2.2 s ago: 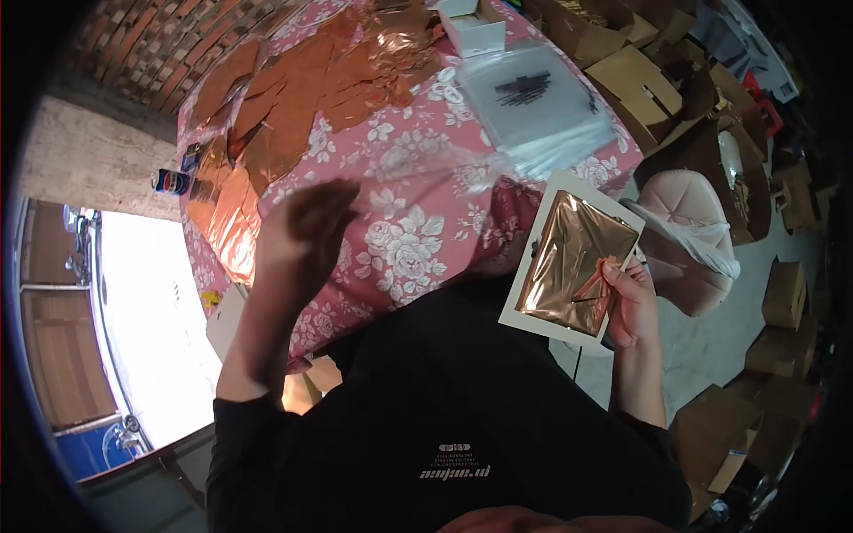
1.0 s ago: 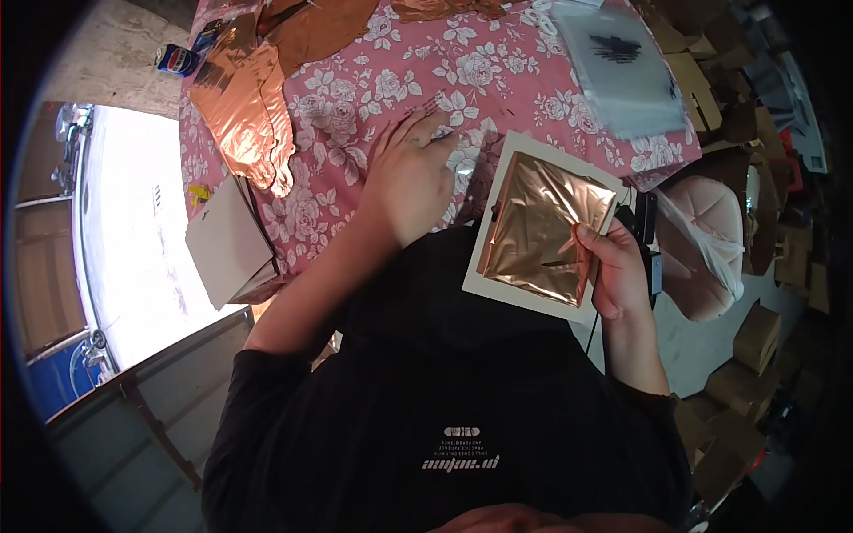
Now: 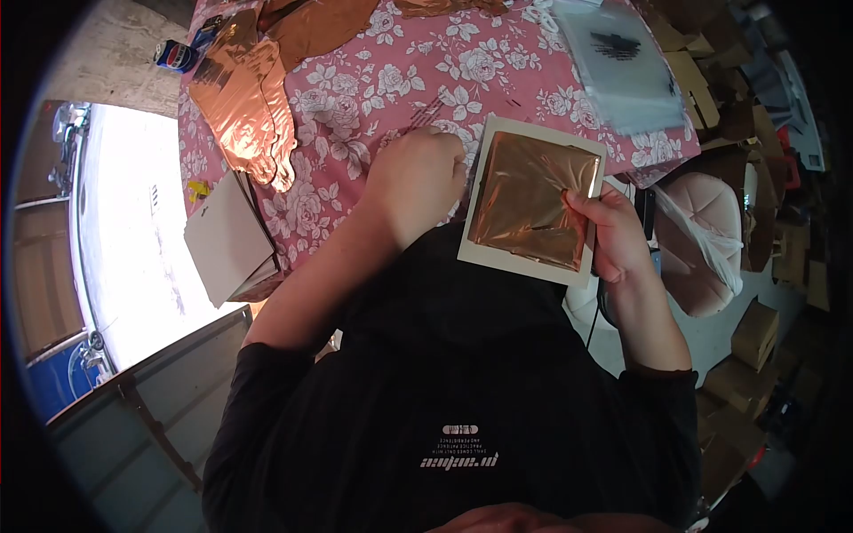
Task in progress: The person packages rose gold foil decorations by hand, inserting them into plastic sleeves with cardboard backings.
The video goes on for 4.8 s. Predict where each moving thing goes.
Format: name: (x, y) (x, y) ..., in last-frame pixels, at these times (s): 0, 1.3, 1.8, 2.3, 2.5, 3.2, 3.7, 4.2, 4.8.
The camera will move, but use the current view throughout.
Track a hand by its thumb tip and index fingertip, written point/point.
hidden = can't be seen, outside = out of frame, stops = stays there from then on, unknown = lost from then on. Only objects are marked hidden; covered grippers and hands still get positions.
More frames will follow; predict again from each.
folded rose gold foil: (534, 200) (531, 182) (542, 191) (536, 187) (527, 183) (518, 158) (511, 125) (479, 110) (449, 110)
cardboard backing card: (532, 199) (531, 183) (542, 191) (535, 187) (526, 183) (515, 158) (510, 125) (477, 110) (448, 106)
clear plastic sleeve: (416, 133) (432, 143) (436, 144) (444, 138) (439, 134) (406, 124) (402, 80) stops
left hand: (453, 164)/(448, 161) (463, 183)/(462, 168) (466, 190)/(464, 171) (469, 192)/(471, 173) (471, 189)/(473, 168) (478, 171)/(479, 144) (362, 143)/(351, 133) (424, 127)/(435, 102) (409, 140)/(418, 109)
right hand: (570, 187)/(567, 179) (568, 175)/(570, 168) (576, 190)/(576, 185) (571, 190)/(571, 182) (560, 184)/(560, 174) (542, 166)/(543, 150) (553, 145)/(556, 131) (524, 134)/(527, 113) (496, 164)/(491, 149)

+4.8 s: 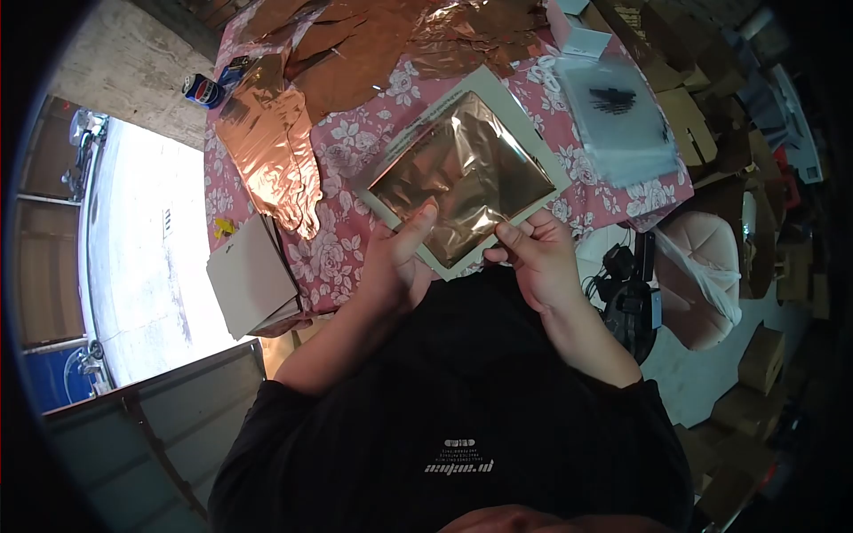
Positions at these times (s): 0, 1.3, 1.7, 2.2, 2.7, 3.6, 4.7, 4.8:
folded rose gold foil: (462, 177) (443, 170) (446, 167) (442, 180) (442, 187) (437, 178) (446, 226) (450, 225)
cardboard backing card: (461, 173) (446, 170) (448, 167) (448, 180) (447, 183) (438, 169) (444, 213) (447, 213)
clear plastic sleeve: (426, 149) (420, 154) (423, 155) (427, 167) (435, 176) (431, 166) (440, 213) (443, 212)
left hand: (428, 205)/(435, 174) (436, 219)/(444, 193) (432, 224)/(439, 197) (423, 221)/(426, 186) (422, 236)/(427, 203) (426, 233)/(437, 212) (377, 184)/(388, 192) (380, 188)/(391, 198)
right hand: (502, 225)/(498, 211) (460, 238)/(473, 205) (457, 240)/(472, 208) (487, 228)/(477, 218) (505, 216)/(496, 212) (475, 235)/(486, 227) (513, 238)/(513, 236) (513, 236)/(516, 237)

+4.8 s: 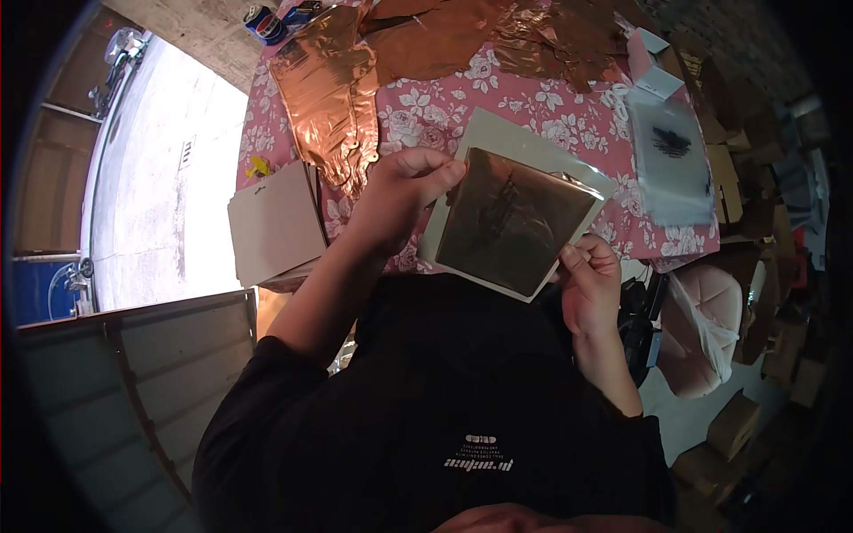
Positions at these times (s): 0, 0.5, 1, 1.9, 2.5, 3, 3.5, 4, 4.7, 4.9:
folded rose gold foil: (513, 221) (503, 218) (509, 208) (506, 211) (476, 201) (466, 194) (485, 162) (474, 169) (467, 172) (466, 174)
cardboard backing card: (513, 208) (503, 205) (509, 196) (504, 196) (479, 191) (470, 185) (488, 157) (481, 167) (477, 172) (476, 174)
clear plastic sleeve: (509, 207) (499, 204) (504, 197) (501, 196) (479, 189) (470, 184) (488, 157) (481, 167) (477, 172) (476, 174)
left hand: (454, 166)/(460, 179) (438, 163)/(443, 174) (443, 187)/(449, 191) (440, 178)/(452, 176) (453, 196)/(456, 176) (450, 184)/(442, 158) (506, 202)/(495, 145) (483, 238)/(511, 204) (514, 218)/(526, 190) (511, 214)/(523, 192)
right hand: (567, 247)/(570, 249) (556, 254)/(557, 242) (550, 260)/(557, 255) (549, 255)/(553, 254) (523, 246)/(533, 214) (591, 194)/(596, 178) (662, 50)/(661, 44) (664, 56)/(663, 54) (570, 244)/(573, 234) (565, 241)/(568, 234)

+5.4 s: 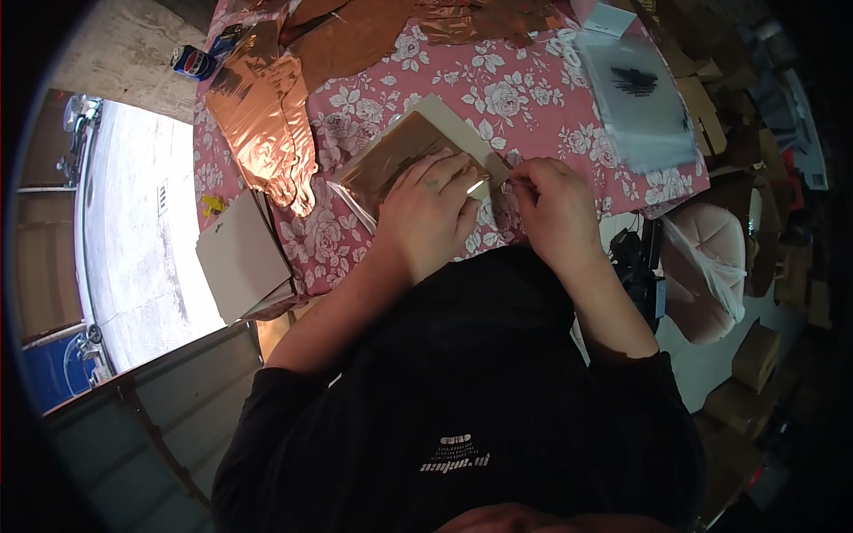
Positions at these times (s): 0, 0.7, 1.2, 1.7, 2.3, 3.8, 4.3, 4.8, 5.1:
folded rose gold foil: (405, 163) (395, 161) (394, 168) (421, 215) (421, 195) (451, 178) (467, 240) (483, 230) (479, 234)
cardboard backing card: (416, 160) (405, 158) (407, 165) (421, 207) (426, 192) (444, 173) (461, 235) (483, 224) (478, 227)
clear plastic sleeve: (416, 160) (405, 158) (407, 165) (421, 207) (426, 192) (444, 170) (459, 238) (481, 227) (476, 230)
left hand: (473, 203)/(473, 176) (460, 203)/(462, 166) (461, 206)/(462, 170) (467, 170)/(499, 139) (466, 155)/(491, 136) (360, 129)/(369, 123) (458, 143)/(466, 103) (459, 151)/(460, 118) (449, 150)/(450, 120)
right hand: (520, 183)/(521, 173) (508, 194)/(526, 170) (502, 196)/(525, 151) (499, 210)/(517, 200) (504, 240)/(521, 235) (511, 129)/(507, 102) (477, 184)/(468, 117) (483, 192)/(472, 122) (482, 192)/(478, 124)

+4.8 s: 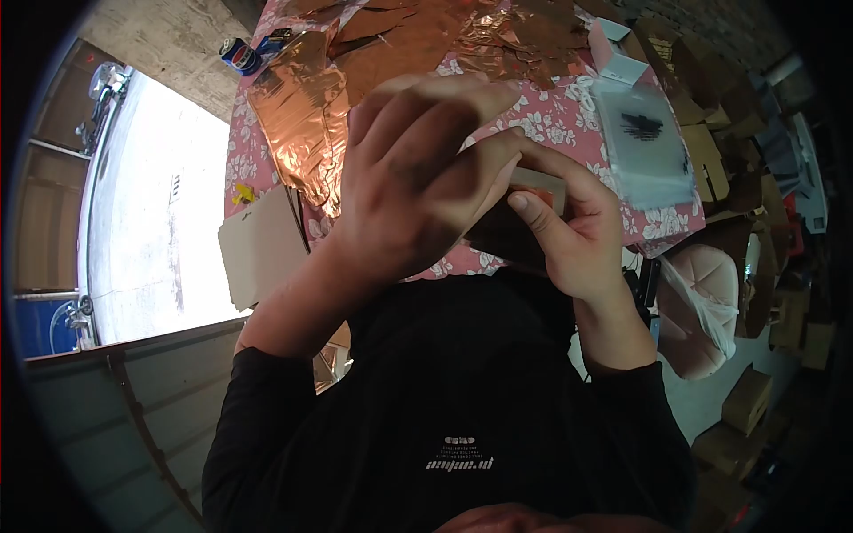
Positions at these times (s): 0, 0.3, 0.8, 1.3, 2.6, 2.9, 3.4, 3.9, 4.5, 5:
folded rose gold foil: (507, 233) (502, 237) (505, 232) (506, 242) (615, 223) (576, 261) (523, 304) (482, 305) (447, 321) (453, 320)
cardboard backing card: (507, 228) (502, 232) (505, 227) (506, 237) (610, 215) (569, 254) (517, 299) (475, 298) (440, 319) (445, 318)
clear plastic sleeve: (507, 228) (502, 231) (506, 227) (507, 237) (610, 215) (569, 254) (517, 299) (475, 298) (440, 319) (445, 318)
thin adhesive liner strip: hidden hidden hidden hidden (528, 292) hidden hidden hidden hidden (358, 329)
left hand: (496, 167)/(503, 141) (488, 166)/(494, 142) (486, 138)/(501, 126) (497, 164)/(515, 150) (490, 307)/(490, 297) (490, 296)/(495, 290) (387, 308)/(393, 296) (379, 317)/(396, 298) (375, 273)/(386, 256) (371, 280)/(389, 274)
right hand: (509, 202)/(506, 147) (508, 203)/(509, 150) (508, 203)/(508, 148) (514, 208)/(516, 158) (681, 216)/(689, 187) (644, 245)/(655, 208) (590, 280)/(596, 237) (542, 272)/(545, 232) (506, 267)/(502, 244) (513, 266)/(506, 256)

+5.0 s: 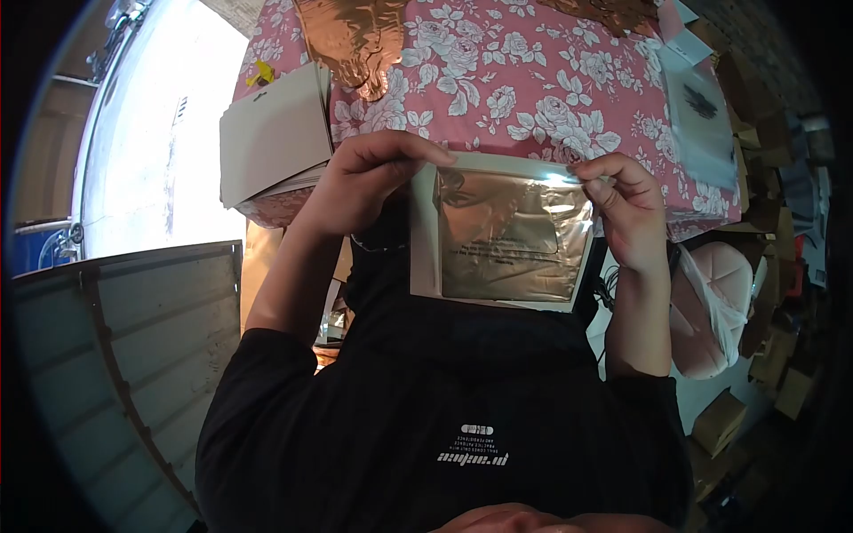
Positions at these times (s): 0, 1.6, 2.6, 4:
folded rose gold foil: (512, 236) (435, 234) (326, 349) hidden
cardboard backing card: (503, 232) (423, 228) (323, 349) hidden
clear plastic sleeve: (503, 232) (423, 228) (323, 349) hidden
left hand: (414, 167)/(442, 160) (351, 157)/(377, 167) (308, 354)/(310, 353) (341, 175)/(347, 136)
right hand: (589, 185)/(582, 171) (490, 156)/(489, 157) (383, 504)/outside (517, 167)/(536, 144)

